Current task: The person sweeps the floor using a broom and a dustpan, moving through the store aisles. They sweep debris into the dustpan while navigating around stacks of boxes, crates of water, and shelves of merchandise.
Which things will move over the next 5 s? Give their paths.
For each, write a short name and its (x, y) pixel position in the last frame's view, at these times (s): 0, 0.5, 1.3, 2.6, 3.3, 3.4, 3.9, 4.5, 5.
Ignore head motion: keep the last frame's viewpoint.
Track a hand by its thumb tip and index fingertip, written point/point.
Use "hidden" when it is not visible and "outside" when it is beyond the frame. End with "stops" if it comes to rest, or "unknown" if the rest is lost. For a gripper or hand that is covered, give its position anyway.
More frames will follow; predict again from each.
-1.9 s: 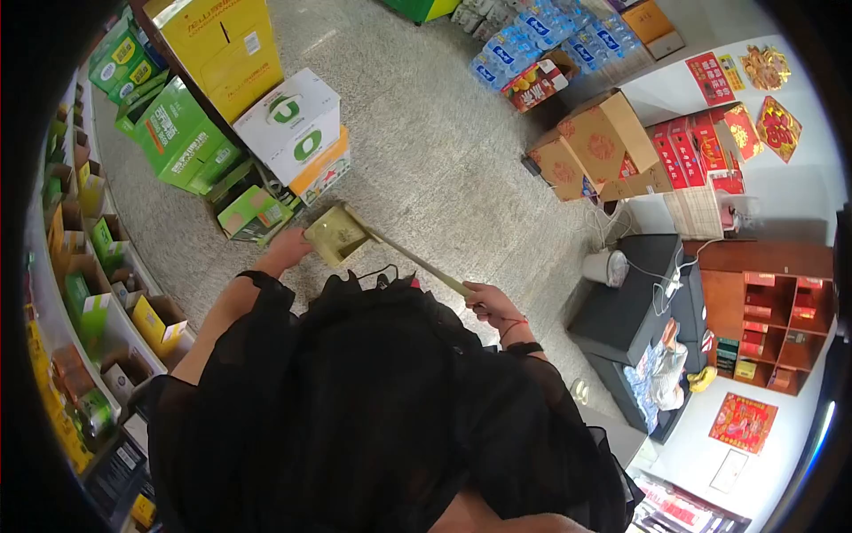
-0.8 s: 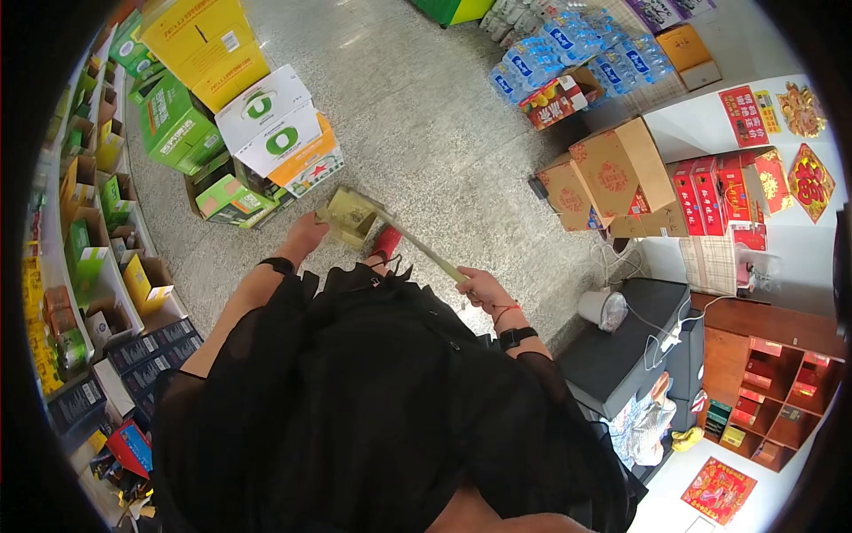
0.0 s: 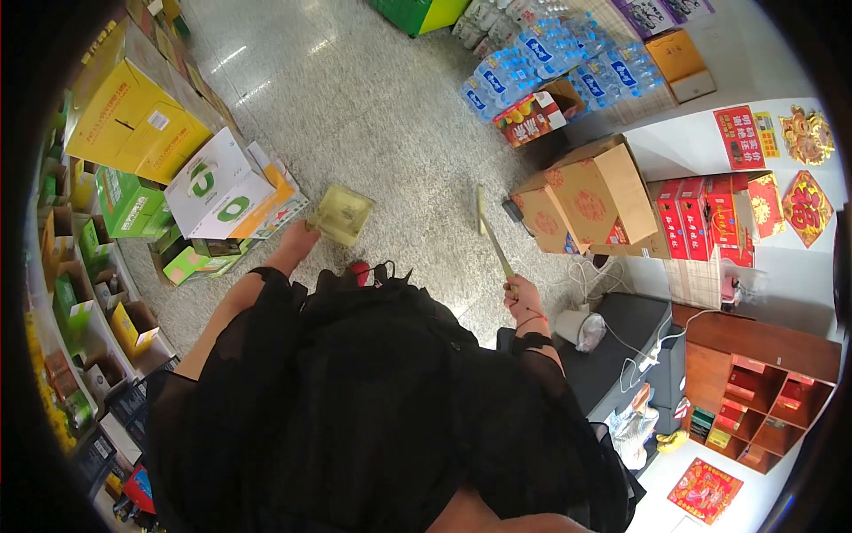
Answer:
pale green long-handled dustpan: (342, 215) (385, 205) (402, 208) (381, 131) (417, 114) (415, 118) (394, 110) (359, 84) (358, 60)
pale green broom: (491, 236) (486, 220) (528, 207) (483, 127) (486, 101) (479, 100) (477, 63) (409, 51) (418, 20)
left hand: (316, 231)/(308, 227) (367, 227)/(358, 228) (374, 219)/(366, 220) (362, 144)/(356, 148) (406, 130)/(397, 134) (403, 131)/(392, 135) (381, 126)/(370, 133) (355, 102)/(347, 108) (351, 75)/(341, 83)
right hand: (508, 277)/(508, 271) (522, 269)/(518, 261) (572, 247)/(567, 237) (543, 160)/(534, 156) (536, 123)/(526, 122) (534, 119)/(521, 118) (530, 79)/(520, 77) (463, 50)/(455, 54) (477, 14)/(467, 17)

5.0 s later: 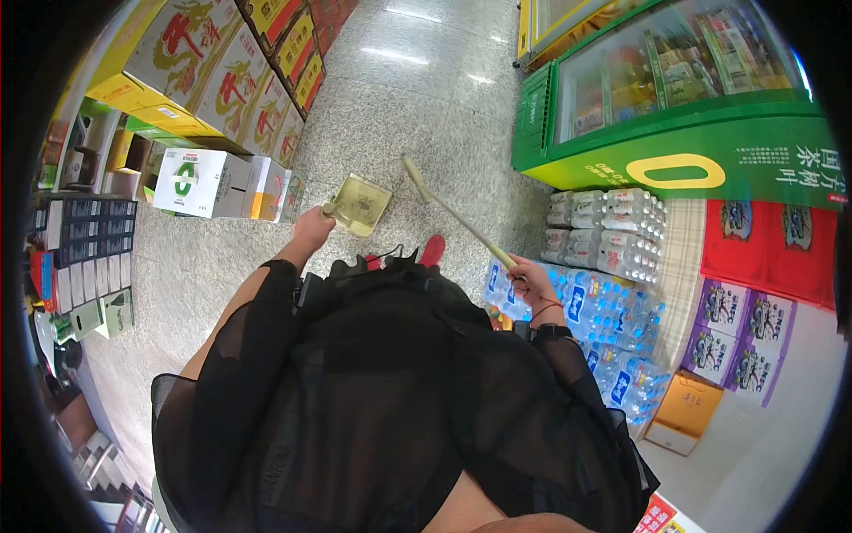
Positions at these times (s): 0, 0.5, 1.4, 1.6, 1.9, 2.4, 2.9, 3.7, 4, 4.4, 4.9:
pale green long-handled dustpan: (361, 205) (404, 193) (426, 140) (415, 127) (402, 105) (405, 92) (449, 71) (482, 63) (477, 43) (463, 16) (445, 7)
pale green broom: (455, 215) (507, 197) (532, 155) (527, 146) (462, 111) (466, 95) (541, 85) (549, 73) (559, 64) (519, 34) (500, 12)
left hand: (333, 220)/(325, 216) (382, 211)/(373, 207) (411, 148)/(400, 145) (399, 132)/(390, 130) (386, 113)/(378, 111) (390, 99)/(382, 98) (434, 80)/(422, 80) (466, 65)/(456, 65) (462, 49)/(453, 49) (450, 22)/(443, 22) (429, 10)/(423, 11)
right hand: (513, 268)/(506, 256) (534, 244)/(533, 240) (562, 196)/(557, 188) (545, 175)/(544, 172) (507, 146)/(503, 142) (529, 130)/(521, 126) (563, 114)/(561, 114) (597, 104)/(589, 102) (582, 87)/(581, 87) (550, 55)/(545, 59) (545, 30)/(539, 34)

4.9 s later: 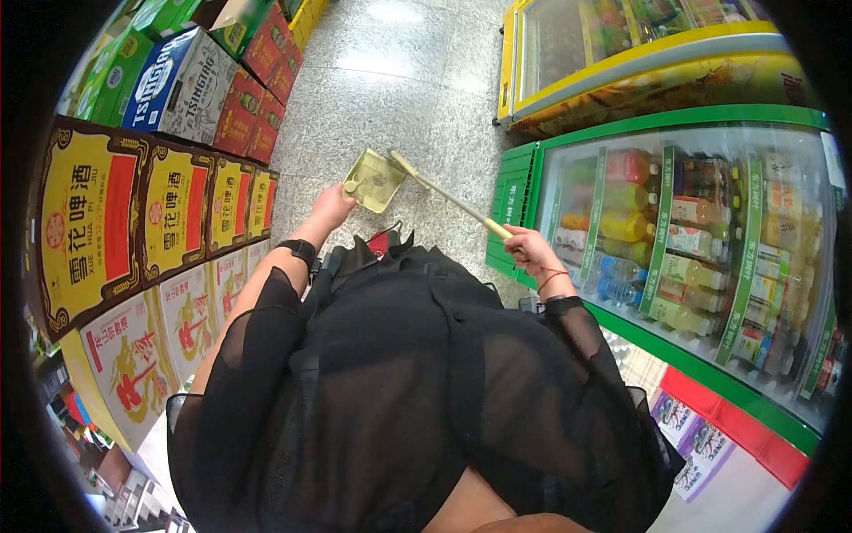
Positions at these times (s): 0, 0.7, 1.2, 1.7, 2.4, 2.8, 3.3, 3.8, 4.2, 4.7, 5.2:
pale green long-handled dustpan: (374, 180) (411, 153) (440, 130) (436, 99) (379, 54) (337, 46) (330, 40) (362, 8) (378, 4) outside outside
pale green broom: (449, 196) (494, 147) (498, 127) (533, 84) (438, 49) (447, 27) (394, 22) outside outside outside outside
left hand: (352, 200)/(346, 192) (379, 182)/(369, 175) (411, 148)/(401, 144) (409, 110)/(396, 108) (360, 63)/(355, 61) (315, 62)/(311, 60) (305, 57)/(301, 54) (338, 15)/(331, 17) (351, 14)/(346, 17) outside outside
right hand: (508, 243)/(502, 227) (514, 196)/(510, 189) (550, 161)/(537, 152) (551, 120)/(549, 119) (495, 69)/(487, 70) (478, 45)/(479, 45) (432, 40)/(432, 39) outside/(498, 2) outside outside outside

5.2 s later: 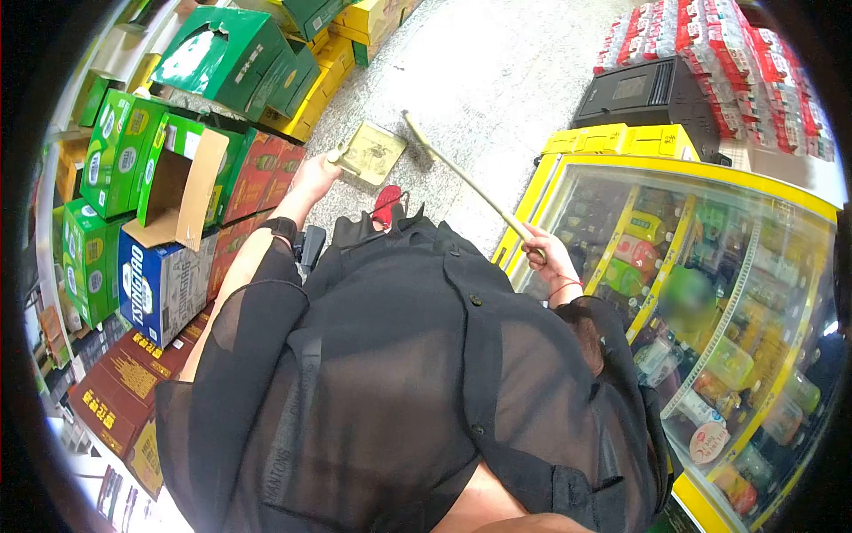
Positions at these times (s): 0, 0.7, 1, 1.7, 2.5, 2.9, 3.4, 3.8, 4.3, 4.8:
pale green long-handled dustpan: (371, 153) (389, 110) (413, 101) (473, 69) (486, 28) (485, 12) (526, 6) (565, 7) (578, 6) outside
pale green broom: (465, 179) (472, 130) (466, 121) (590, 87) (553, 51) (582, 51) (604, 47) (604, 29) (640, 41) (614, 10)
left hand: (339, 168)/(335, 159) (366, 126)/(360, 121) (392, 104)/(385, 100) (447, 77)/(435, 74) (464, 29)/(454, 26) (462, 14)/(453, 12) (507, 5)/(497, 3) (555, 5)/(544, 2) outside outside
right hand: (529, 242)/(523, 225) (507, 182)/(513, 172) (521, 167)/(514, 154) (617, 123)/(612, 120) (606, 87)/(594, 83) (623, 90)/(615, 89) (623, 77)/(621, 77) (643, 65)/(631, 62) (665, 71)/(657, 71) (630, 30)/(626, 31)

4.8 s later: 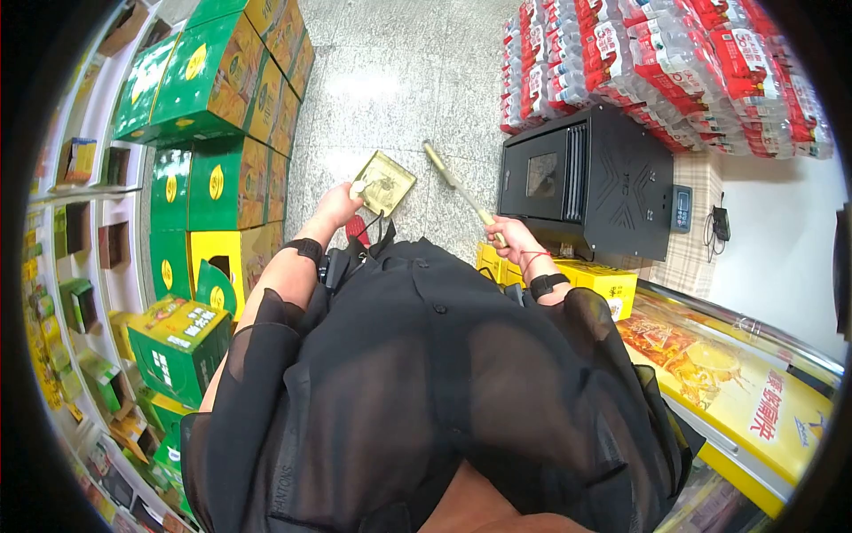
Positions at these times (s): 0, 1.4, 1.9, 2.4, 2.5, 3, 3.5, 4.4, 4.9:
pale green long-handled dustpan: (383, 184) (335, 118) (371, 74) (390, 45) (391, 39) outside outside outside outside
pale green broom: (459, 191) (392, 96) (482, 53) (490, 38) (476, 33) (482, 4) outside outside outside
left hand: (363, 199)/(353, 193) (291, 132)/(285, 134) (337, 91)/(328, 95) (360, 54)/(350, 58) (363, 46)/(353, 51) (366, 5)/(355, 9) outside outside outside
right hand: (489, 230)/(486, 223) (442, 120)/(434, 115) (542, 87)/(529, 84) (518, 67)/(515, 67) (513, 60)/(506, 59) (542, 25)/(533, 28) (516, 3)/(515, 4) outside outside

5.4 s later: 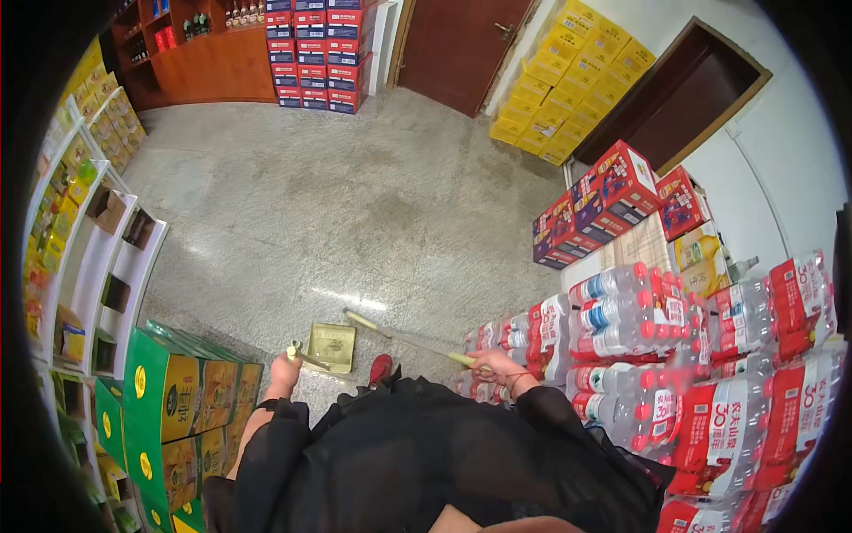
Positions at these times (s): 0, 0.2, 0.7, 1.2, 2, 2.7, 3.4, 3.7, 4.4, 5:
pale green long-handled dustpan: (330, 348) (332, 320) (349, 275) (368, 252) (417, 204) (420, 185) (390, 154) (365, 145) (353, 135) (337, 132)
pale green broom: (403, 337) (450, 299) (446, 270) (431, 243) (558, 240) (472, 175) (475, 137) (442, 134) (394, 104) (402, 80)
left hand: (299, 359)/(292, 358) (304, 335)/(300, 335) (323, 291)/(316, 291) (337, 255)/(331, 256) (384, 207)/(377, 213) (395, 189)/(387, 193) (368, 161)/(361, 167) (358, 157)/(350, 162) (345, 144)/(338, 151) (330, 139)/(325, 147)
right hand: (473, 365)/(463, 356) (489, 341)/(483, 336) (464, 306)/(466, 306) (487, 257)/(478, 258) (558, 250)/(558, 251) (500, 201)/(497, 200) (496, 148)/(498, 150) (467, 141)/(468, 142) (437, 91)/(430, 97) (418, 81)/(418, 81)

